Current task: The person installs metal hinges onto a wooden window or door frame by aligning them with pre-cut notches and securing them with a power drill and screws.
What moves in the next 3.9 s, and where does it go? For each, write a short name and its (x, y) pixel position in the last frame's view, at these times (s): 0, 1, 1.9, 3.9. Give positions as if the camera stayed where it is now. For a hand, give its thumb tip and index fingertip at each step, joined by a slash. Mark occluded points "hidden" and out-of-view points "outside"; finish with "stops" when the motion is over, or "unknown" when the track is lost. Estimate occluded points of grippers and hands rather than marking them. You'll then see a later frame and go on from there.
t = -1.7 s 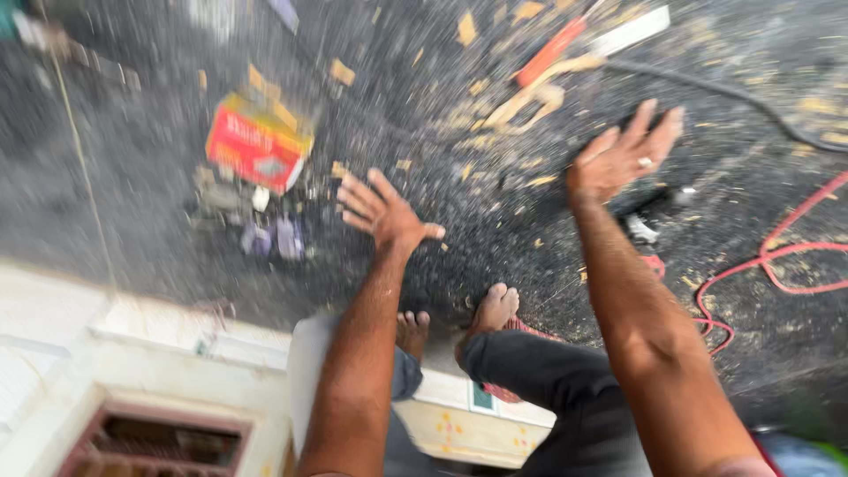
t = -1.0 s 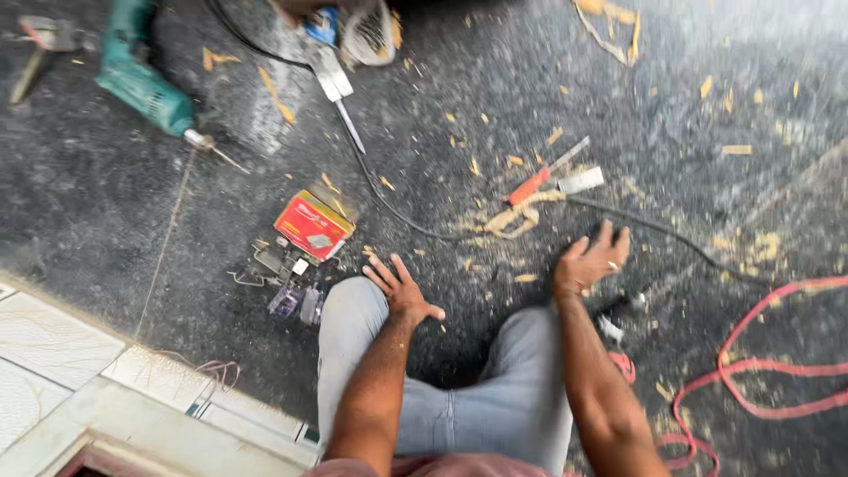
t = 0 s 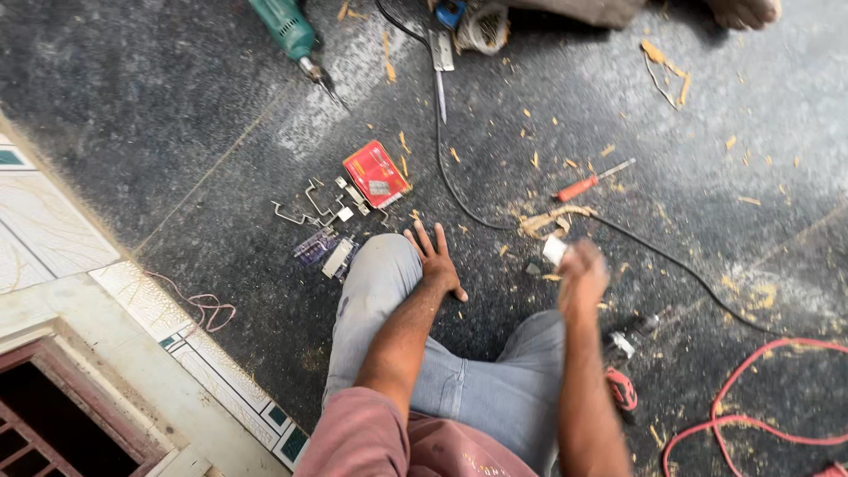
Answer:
teal corded drill: (285, 24) hidden (309, 157) outside
silver metal hinge: (555, 249) (518, 305) hidden hidden
left hand: (463, 296)/(433, 222) (294, 34)/(263, 40) (300, 243)/(287, 226) (506, 349)/(508, 303)
right hand: (578, 250)/(582, 240) (510, 265)/(508, 267) (486, 294)/(483, 298) outside

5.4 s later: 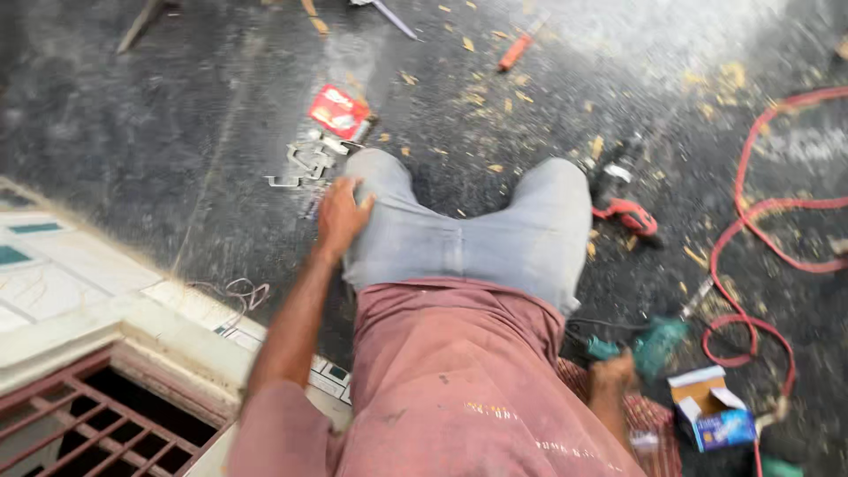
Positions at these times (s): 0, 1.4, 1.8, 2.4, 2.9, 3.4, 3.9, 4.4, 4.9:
teal corded drill: (647, 347) (697, 357) stops
red and black cordless drill: (615, 201) (635, 197) (717, 256) (702, 255) (652, 295) (634, 293) (650, 283) stops
left hand: (379, 201)/(367, 183) (403, 217)/(376, 202) (409, 214)/(382, 200) (408, 214)/(381, 201) (408, 212)/(381, 200) (405, 209)/(380, 197) (405, 205)/(380, 193) (404, 200)/(381, 189) (403, 198)/(381, 188)
right hand: (648, 361)/(643, 359) (621, 217)/(661, 186) (679, 250)/(683, 242) (674, 246)/(704, 216) (638, 292)/(689, 271) (612, 302)/(656, 271) (607, 228)/(614, 211) (581, 198)/(584, 185) (589, 196)/(590, 184)

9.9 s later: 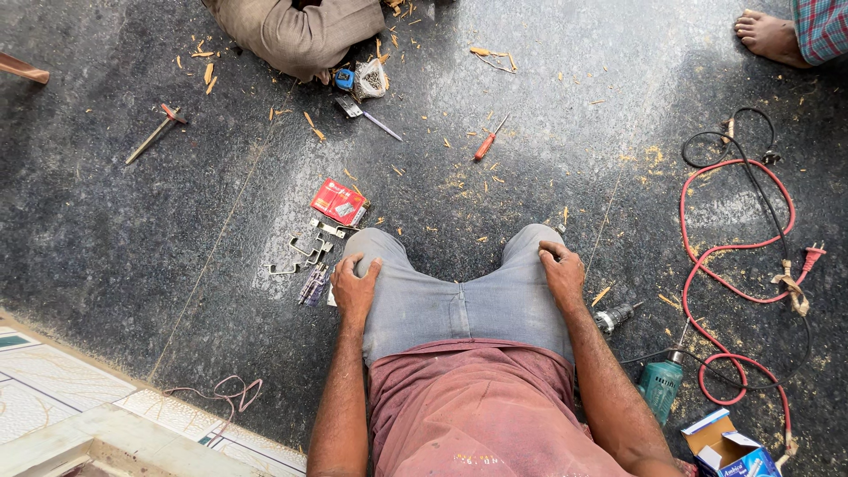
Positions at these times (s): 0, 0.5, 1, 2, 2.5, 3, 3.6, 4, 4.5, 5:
wooden window frame: hidden hidden hidden outside (505, 41) (490, 57) (548, 153) (594, 197) (590, 211) (469, 186)
red-handled screwdriver: (489, 142) (489, 142) (489, 142) (551, 117) (567, 122) (582, 126) stops
left hand: (380, 263)/(360, 256) (381, 263)/(361, 256) (380, 266)/(361, 259) (484, 193)/(432, 155) (489, 204)/(435, 169) (487, 200)/(433, 164) (499, 129)/(474, 96) (569, 130)/(574, 116) (604, 188)/(618, 172) (450, 161)/(455, 151)
right hand: (542, 252)/(542, 244) (543, 251)/(544, 243) (545, 255)/(545, 247) (542, 148)/(547, 130) (563, 3)/outside (541, 62)/(556, 27) (632, 254)/(652, 214) (707, 314)/(731, 277) (733, 322)/(753, 293) (710, 232)/(720, 205)

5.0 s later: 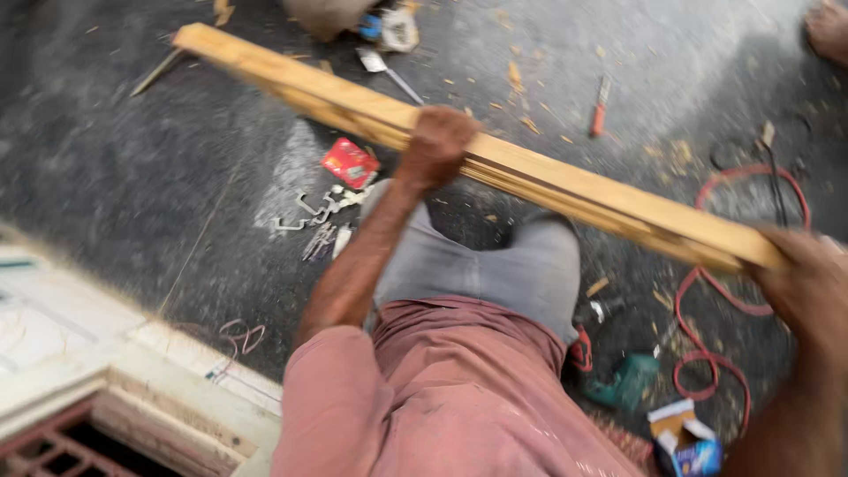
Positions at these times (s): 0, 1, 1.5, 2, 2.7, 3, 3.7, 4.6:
wooden window frame: (484, 162) (456, 148) (474, 154) (512, 166) (479, 157) (411, 158) (430, 167) (452, 136)
silver metal hinge: (371, 60) (371, 60) hidden hidden hidden hidden (414, 56) (610, 109)
left hand: (469, 139)/(476, 129) (549, 178)/(544, 144) (435, 189)/(423, 178) (352, 241)/(344, 237) (352, 182)/(335, 171) (418, 54)/(412, 53) (423, 60)/(416, 62) (587, 108)/(589, 100)
right hand: (736, 266)/(756, 238) (651, 210)/(673, 184) (618, 215)/(639, 179) (635, 223)/(662, 192) (633, 194)/(677, 178) (621, 196)/(668, 187) (618, 214)/(669, 208) (616, 119)/(623, 99)

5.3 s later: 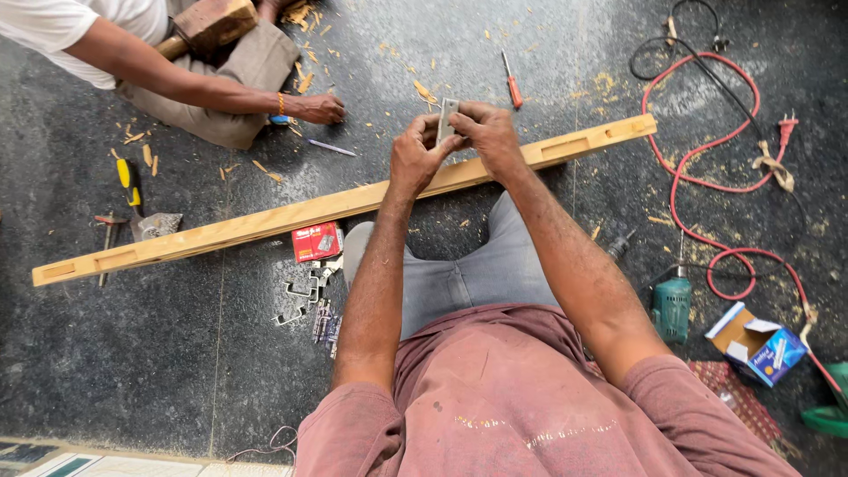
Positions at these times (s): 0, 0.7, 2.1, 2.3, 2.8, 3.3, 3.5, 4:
wooden window frame: (351, 201) (351, 201) (356, 197) (352, 196) (363, 194) (386, 184) (390, 183) (375, 198)
silver metal hinge: (448, 122) (591, 154) hidden hidden (512, 89) (499, 66) (496, 64) (525, 152)
left hand: (454, 134)/(442, 119) (475, 153)/(454, 145) (483, 175)/(459, 151) (484, 172)/(458, 154) (486, 169)/(461, 143) (484, 163)/(460, 134) (484, 159)/(460, 130) (481, 168)/(456, 143)
right hand: (455, 114)/(448, 106) (596, 145)/(599, 127) (616, 191)/(618, 182) (544, 214)/(548, 203) (508, 179)/(510, 163) (493, 125)/(507, 105) (495, 123)/(504, 114) (525, 203)/(519, 190)

